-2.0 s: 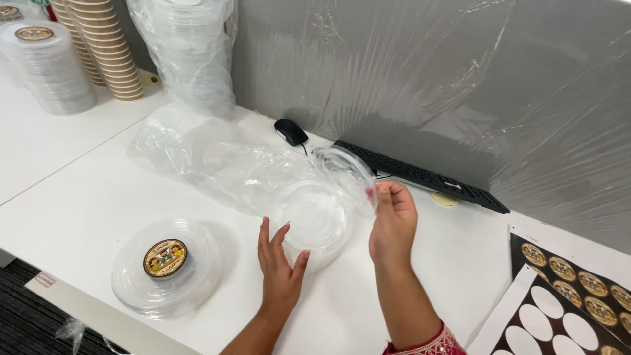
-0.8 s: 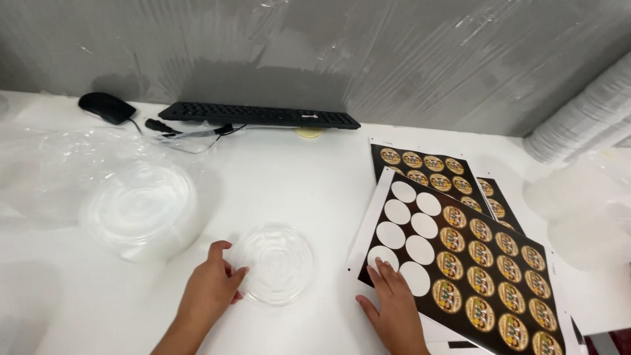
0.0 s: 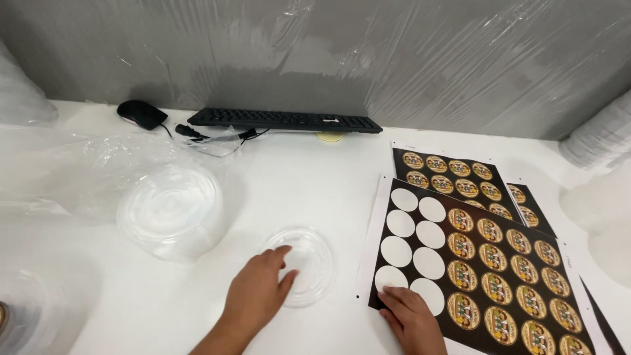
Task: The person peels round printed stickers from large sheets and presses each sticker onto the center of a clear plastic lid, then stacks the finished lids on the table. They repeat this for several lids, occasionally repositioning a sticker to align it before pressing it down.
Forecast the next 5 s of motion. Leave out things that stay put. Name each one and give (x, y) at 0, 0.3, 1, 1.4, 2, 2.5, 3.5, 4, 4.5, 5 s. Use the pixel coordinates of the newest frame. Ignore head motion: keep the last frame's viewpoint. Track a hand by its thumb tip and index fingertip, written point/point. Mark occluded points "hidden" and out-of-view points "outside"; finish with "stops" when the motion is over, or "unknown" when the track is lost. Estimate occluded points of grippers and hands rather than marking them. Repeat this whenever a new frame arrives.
round printed sticker: (463, 311) (463, 311) (445, 289) (434, 274) (445, 276) (447, 277) (445, 280) (451, 284) (468, 258) (320, 277)
black sticker sheet, partly peeled: (475, 268) (475, 268) (469, 252) (464, 244) (456, 245) (463, 253) (465, 254) (464, 255) (466, 257) (461, 260)
left hand: (297, 274)/(286, 245) (321, 295)/(309, 248) (410, 297)/(408, 283) (417, 280)/(416, 276) (422, 287)/(425, 283) (421, 283)/(429, 287) (422, 293)/(429, 295) (419, 291)/(426, 291) (437, 300)/(428, 339) (306, 251)/(303, 273)
right hand: (381, 309)/(380, 290) (380, 308)/(380, 294) (450, 296)/(450, 276) (433, 304)/(438, 286) (431, 295)/(440, 284) (432, 295)/(441, 285) (434, 292)/(440, 289) (454, 288)/(453, 290) (478, 268)/(482, 264) (343, 285)/(342, 288)

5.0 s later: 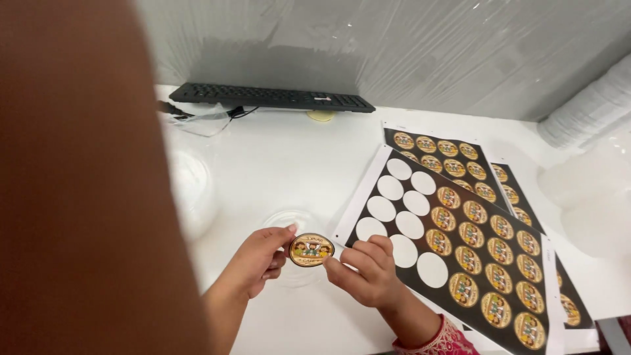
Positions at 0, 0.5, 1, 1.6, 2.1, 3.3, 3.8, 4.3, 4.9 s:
round printed sticker: (311, 249) (292, 237) (294, 229) (291, 233) (289, 234) (288, 235) stops
left hand: (294, 225)/(292, 247) (278, 231)/(277, 240) (278, 226)/(275, 232) (277, 230)/(271, 235) (277, 229)/(270, 233) (273, 232)/(263, 228) (285, 252)/(281, 221) (282, 254)/(278, 223) (279, 254)/(284, 227)
right hand: (333, 258)/(332, 260) (321, 232)/(320, 225) (310, 224)/(312, 224) (305, 228)/(311, 228) (302, 230)/(308, 230) (307, 230)/(309, 224) (287, 251)/(287, 221) (296, 255)/(297, 225) (292, 266)/(291, 236)

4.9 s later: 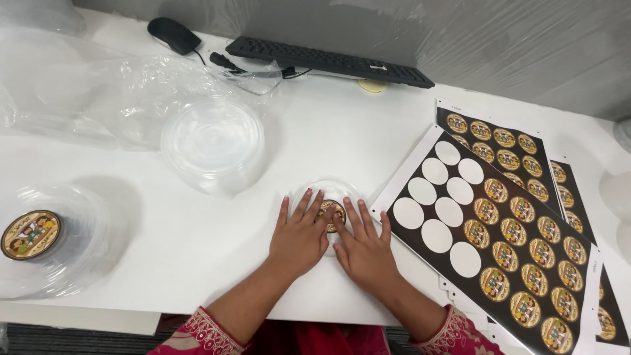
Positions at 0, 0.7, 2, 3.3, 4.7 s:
clear round plastic lid: (330, 216) (330, 216) (190, 256) (68, 234) (32, 203)
round printed sticker: (331, 216) (325, 211) (185, 261) (63, 234) (32, 205)
left hand: (323, 230)/(330, 204) (295, 207)/(295, 177) (104, 300)/(103, 272) outside outside
right hand: (335, 244)/(336, 213) (329, 229)/(321, 205) (245, 224)/(239, 207) (98, 184)/(100, 175) (305, 216)/(299, 210)

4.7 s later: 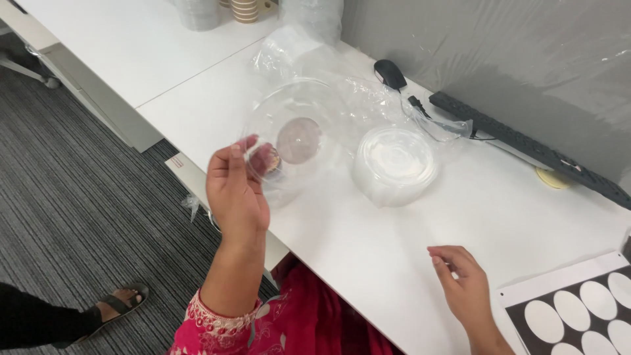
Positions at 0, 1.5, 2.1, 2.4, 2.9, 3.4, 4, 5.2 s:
clear round plastic lid: (299, 139) (259, 158) (264, 166) (263, 159) stops
round printed sticker: (299, 140) (260, 157) stops
clear round plastic lid: hidden hidden hidden hidden (412, 151) (412, 151) (412, 151) (434, 152)
left hand: (236, 151)/(243, 149) (290, 185)/(273, 164) (305, 162)/(288, 129) (308, 183)/(293, 143) (392, 181)/(394, 152) (385, 187)/(388, 177) (388, 177)/(394, 166) (399, 207)/(403, 186)
right hand: (435, 256)/(430, 249) (390, 236)/(383, 220) (386, 246)/(380, 228) (383, 245)/(378, 228) (447, 302)/(445, 281) outside/(510, 337) (476, 319)/(474, 296) (403, 215)/(420, 198)

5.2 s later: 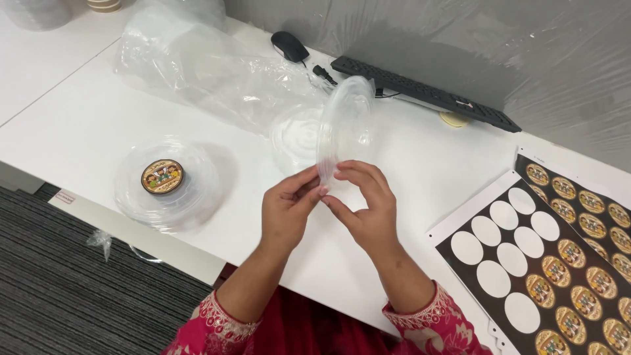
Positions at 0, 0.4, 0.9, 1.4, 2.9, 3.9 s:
clear round plastic lid: (349, 126) (338, 135) (400, 122) (426, 139) (403, 231) (419, 245)
clear round plastic lid: (336, 124) (323, 134) (305, 135) (295, 123) (295, 133) (295, 133)
left hand: (322, 188)/(320, 166) (319, 197)/(314, 177) (294, 188)/(288, 172) (310, 166)/(307, 147) (360, 190)/(375, 197) (387, 227)/(394, 216)
right hand: (325, 196)/(335, 175) (342, 194)/(345, 190) (460, 153)/(458, 151) (493, 159)/(479, 157) (452, 263)/(451, 250) (432, 276)/(434, 252)

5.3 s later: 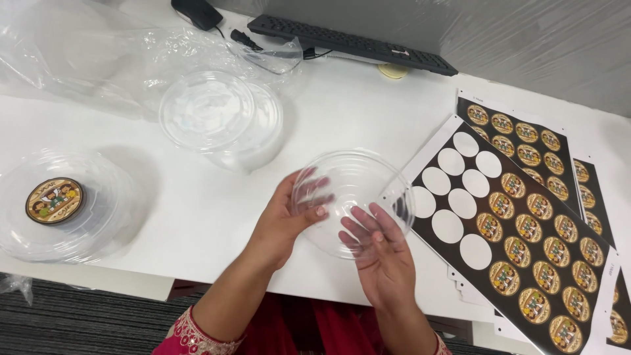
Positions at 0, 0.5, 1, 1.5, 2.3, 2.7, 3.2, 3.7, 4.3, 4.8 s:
clear round plastic lid: (55, 200) (55, 200) (55, 200) (55, 200) (55, 200) (55, 200) (67, 209) (47, 215) (45, 210) (80, 217)
round printed sticker: (55, 200) (55, 200) (55, 200) (55, 200) (55, 200) (55, 200) (67, 209) (47, 215) (45, 210) (82, 217)
clear round plastic lid: (353, 204) (344, 208) (342, 201) (355, 187) (356, 197) (347, 203) (346, 205) stops
left hand: (324, 206)/(315, 172) (322, 187)/(323, 175) (316, 174)/(319, 173) (336, 204)/(342, 201) (296, 190)/(282, 171) outside outside outside (56, 243)/(57, 255) (96, 250)/(97, 242)
right hand: (379, 236)/(374, 209) (384, 210)/(385, 192) (382, 203)/(379, 195) (388, 205)/(381, 191) (374, 207)/(367, 193) (365, 209)/(359, 196) (365, 208)/(358, 196) (365, 211)/(358, 198) stops

